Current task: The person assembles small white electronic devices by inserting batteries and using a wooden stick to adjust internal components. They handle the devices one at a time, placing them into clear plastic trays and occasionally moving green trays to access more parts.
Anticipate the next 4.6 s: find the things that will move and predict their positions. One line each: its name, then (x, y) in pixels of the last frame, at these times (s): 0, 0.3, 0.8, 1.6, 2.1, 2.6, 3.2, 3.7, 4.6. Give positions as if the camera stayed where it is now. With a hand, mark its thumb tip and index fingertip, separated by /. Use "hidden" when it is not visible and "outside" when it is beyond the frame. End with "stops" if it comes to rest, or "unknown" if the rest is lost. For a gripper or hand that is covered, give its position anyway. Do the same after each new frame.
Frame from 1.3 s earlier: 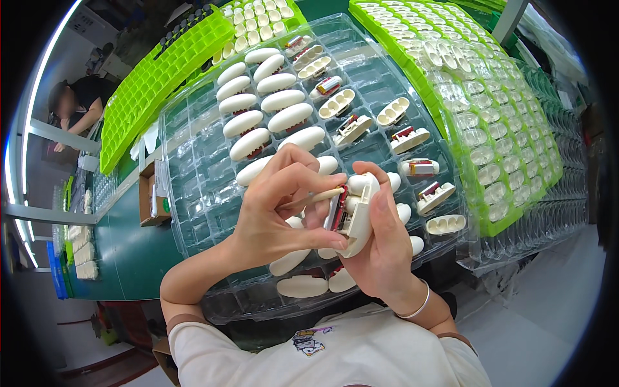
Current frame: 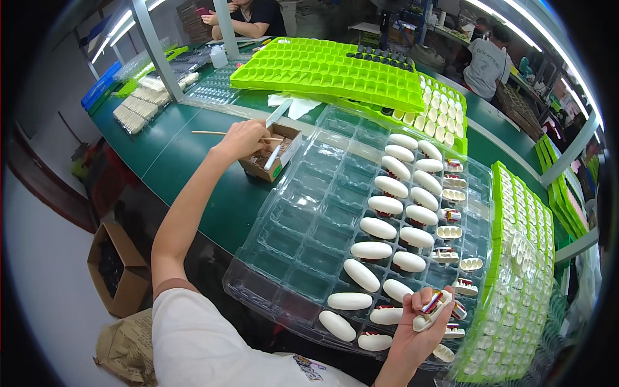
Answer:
thin wooden stick: (237, 135) (247, 132) (244, 127) (399, 284) (398, 288) (400, 297) (405, 291) (407, 285) (401, 282)
left hand: (263, 144)/(264, 141) (276, 140)/(275, 138) (269, 142)/(268, 137) (414, 307)/(423, 302) (409, 309)/(417, 302) (413, 329)/(420, 313) (416, 332)/(421, 302) (412, 335)/(423, 295) (419, 328)/(424, 303)

